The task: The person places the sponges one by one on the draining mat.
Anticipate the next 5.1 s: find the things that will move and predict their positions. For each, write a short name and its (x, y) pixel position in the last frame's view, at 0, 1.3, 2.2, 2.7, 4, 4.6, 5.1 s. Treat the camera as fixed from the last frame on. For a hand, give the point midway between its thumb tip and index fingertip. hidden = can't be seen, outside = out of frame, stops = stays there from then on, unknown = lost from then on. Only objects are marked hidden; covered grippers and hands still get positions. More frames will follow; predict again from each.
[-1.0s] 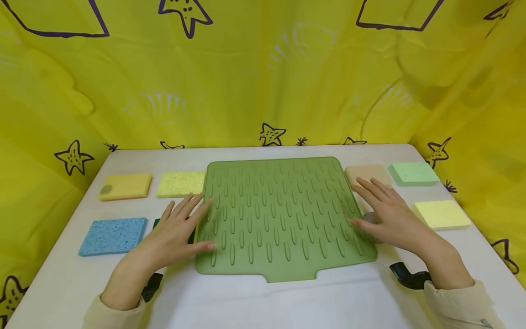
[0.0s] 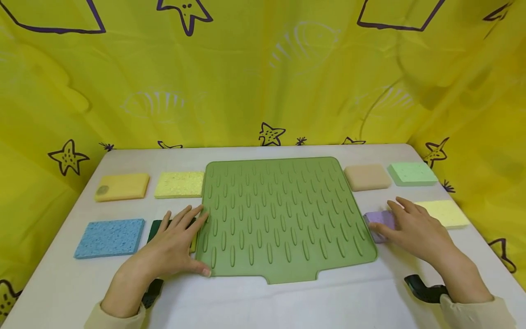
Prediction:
purple sponge: (389, 225) (388, 224) (379, 218) (361, 218) (322, 218) (306, 218) (295, 218)
right hand: (384, 214) (382, 216) (372, 210) (355, 210) (317, 212) (299, 222) (291, 225)

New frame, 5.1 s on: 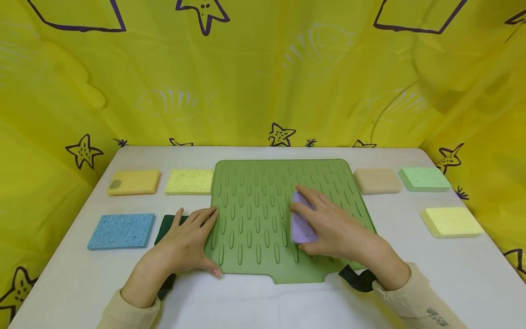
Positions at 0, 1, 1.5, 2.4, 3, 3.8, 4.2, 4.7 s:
purple sponge: (305, 218) (278, 225) (265, 229) (244, 234) (240, 235) (234, 237) stops
right hand: (299, 226) (272, 227) (260, 231) (238, 236) unknown

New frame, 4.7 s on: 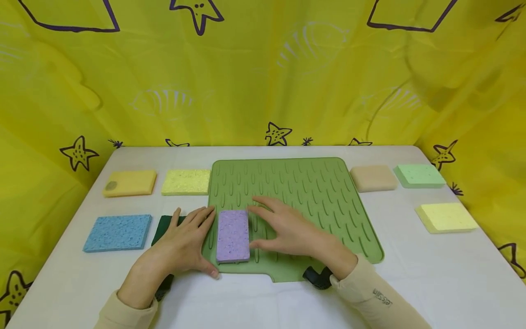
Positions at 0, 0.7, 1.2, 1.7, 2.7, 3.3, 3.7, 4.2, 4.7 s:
right hand: (253, 226) (284, 216) (306, 213) (325, 210) (361, 206) (385, 198) (402, 196) (427, 200) (441, 207)

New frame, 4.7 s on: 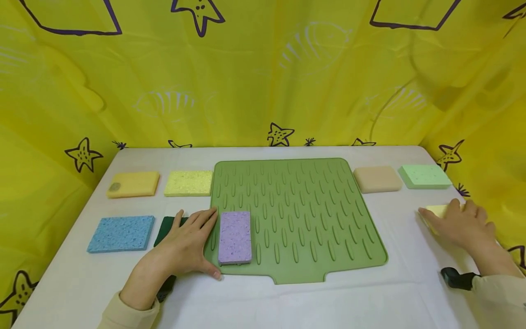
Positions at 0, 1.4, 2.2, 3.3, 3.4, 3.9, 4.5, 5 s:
pale yellow sponge: (452, 218) (451, 219) (449, 218) (417, 203) (413, 201) (392, 197) (374, 198) (360, 199)
right hand: (446, 208) (453, 209) (449, 207) (411, 195) (407, 192) (388, 188) (371, 191) (356, 194)

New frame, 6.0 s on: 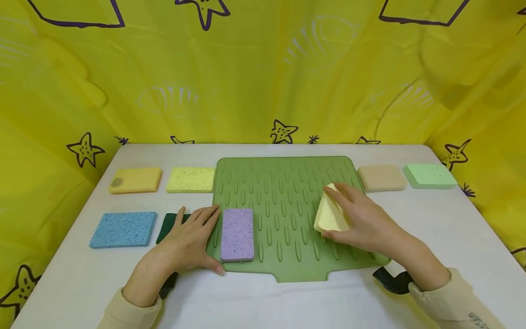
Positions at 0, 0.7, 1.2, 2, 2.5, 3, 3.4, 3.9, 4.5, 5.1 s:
pale yellow sponge: (334, 210) (316, 217) (302, 222) (285, 230) (279, 234) stops
right hand: (328, 209) (310, 218) (296, 223) (279, 231) (271, 236) (272, 238) unknown

